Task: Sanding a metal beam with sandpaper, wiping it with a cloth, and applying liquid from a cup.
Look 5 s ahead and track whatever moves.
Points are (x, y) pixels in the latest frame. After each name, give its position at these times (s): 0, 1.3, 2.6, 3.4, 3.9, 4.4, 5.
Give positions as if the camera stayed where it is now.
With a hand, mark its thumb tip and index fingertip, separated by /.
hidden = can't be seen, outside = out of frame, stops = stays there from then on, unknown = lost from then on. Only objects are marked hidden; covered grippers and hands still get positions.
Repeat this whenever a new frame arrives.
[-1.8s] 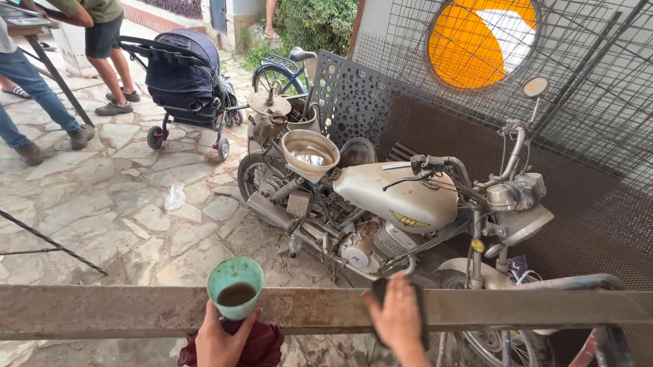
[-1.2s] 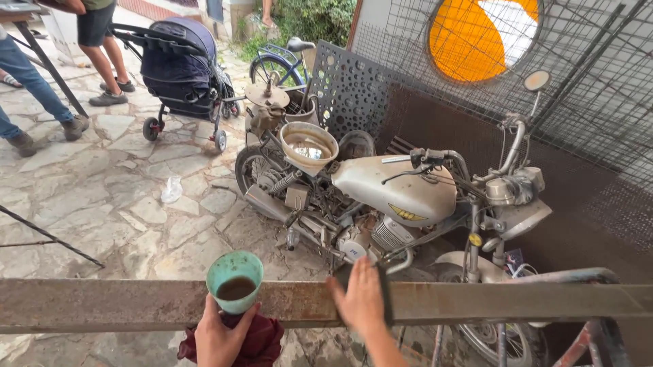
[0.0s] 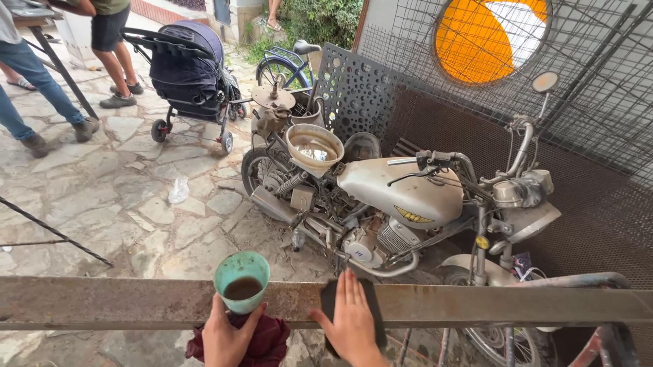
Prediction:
black sandpaper sheet: (353, 316) (387, 307) (412, 301) (400, 309) (398, 298) (386, 297) (376, 297)
right hand: (316, 302)/(347, 271) (345, 287)/(375, 264) (371, 284)/(400, 263) (359, 294)/(388, 270) (358, 280)/(393, 264) (347, 278)/(379, 261) (340, 277)/(372, 260)

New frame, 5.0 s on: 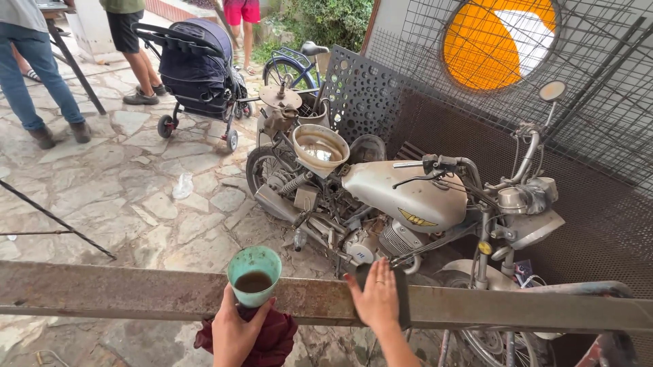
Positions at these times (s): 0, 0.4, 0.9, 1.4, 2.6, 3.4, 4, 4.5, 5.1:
black sandpaper sheet: (383, 296) (400, 295) (384, 310) (383, 311) (381, 312) (395, 297) (375, 309) (403, 304) (366, 302)
right hand: (348, 275)/(378, 259) (363, 274)/(395, 261) (345, 297)/(378, 271) (345, 298)/(378, 272) (342, 301)/(376, 273) (359, 278)/(390, 263) (337, 298)/(368, 271) (362, 285)/(390, 268) (330, 289)/(359, 265)

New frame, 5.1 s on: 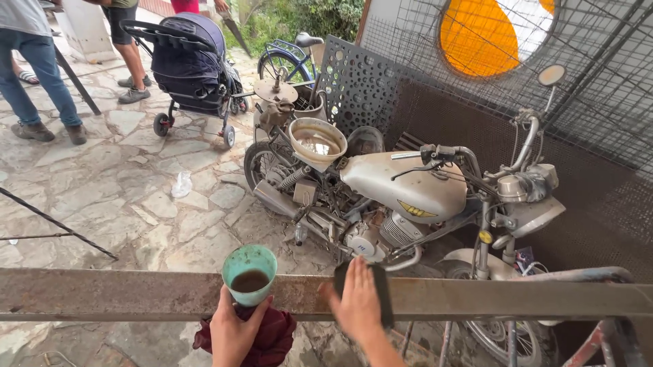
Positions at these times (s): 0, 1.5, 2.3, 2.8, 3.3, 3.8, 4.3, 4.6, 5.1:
dark red cloth: (264, 333) (259, 336) (257, 336) (256, 339) (296, 320) (333, 303) stops
black sandpaper sheet: (364, 296) (400, 291) (439, 304) (436, 294) (433, 315) (449, 321) (448, 302) (428, 319) (438, 314)
left hand: (271, 299)/(242, 287) (269, 300)/(240, 288) (266, 302)/(231, 281) (264, 302)/(228, 282) unknown
right hand: (327, 284)/(357, 259) (361, 275)/(392, 257) (393, 286)/(426, 267) (398, 285)/(428, 263) (397, 306)/(428, 274) (410, 313)/(432, 278) (408, 289)/(436, 266) (386, 308)/(416, 277) (392, 302)/(424, 277)

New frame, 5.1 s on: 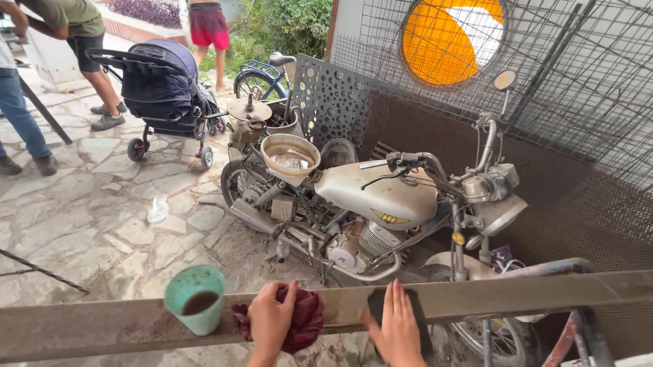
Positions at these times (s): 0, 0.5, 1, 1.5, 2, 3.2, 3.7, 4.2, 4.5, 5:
black sandpaper sheet: (399, 322) (404, 299) (397, 296) (385, 308) (400, 310) (398, 315) (409, 298) (392, 300) (416, 299) (457, 305)
right hand: (354, 314)/(386, 285) (365, 297)/(388, 268) (358, 292)/(380, 265) (346, 306)/(367, 270) (355, 312)/(381, 276) (358, 314)/(380, 279) (367, 292)/(390, 266) (352, 294)/(376, 267) (374, 295)/(399, 269) (416, 291)/(446, 273)

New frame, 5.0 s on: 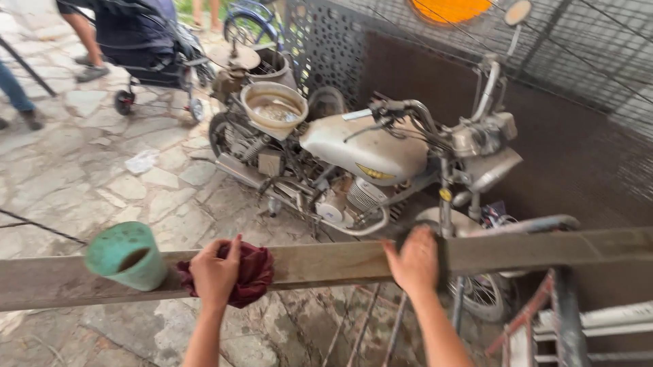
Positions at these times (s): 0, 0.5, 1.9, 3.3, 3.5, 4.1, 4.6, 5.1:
black sandpaper sheet: (421, 261) (418, 257) (402, 254) (394, 246) (411, 264) (430, 248) (418, 249) (385, 254)
right hand: (379, 247)/(414, 228) (374, 240)/(410, 224) (360, 239)/(389, 220) (362, 231)/(393, 214) (377, 250)/(407, 229) (396, 230)/(428, 217) (383, 232)/(416, 219) (355, 240)/(386, 220)

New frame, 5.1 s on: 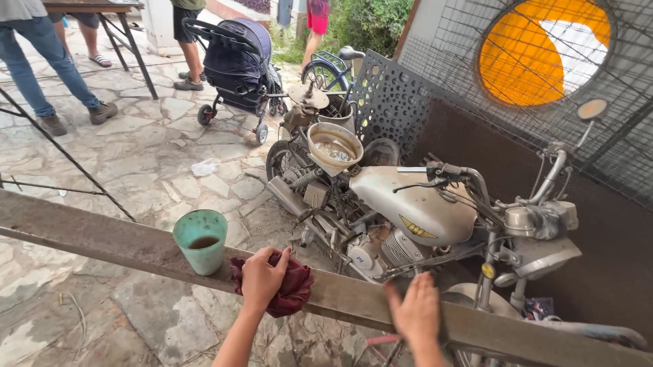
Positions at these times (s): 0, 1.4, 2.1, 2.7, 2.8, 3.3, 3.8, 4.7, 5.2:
black sandpaper sheet: (419, 309) (400, 311) (473, 341) (461, 320) (436, 308) (399, 293) (378, 296) (367, 310) (387, 320)
right hand: (393, 286)/(427, 275) (380, 294)/(414, 278) (433, 317)/(462, 298) (418, 301)/(444, 283) (404, 285)/(430, 277) (369, 274)/(400, 264) (348, 282)/(377, 262) (334, 290)/(367, 268) (350, 301)/(385, 277)

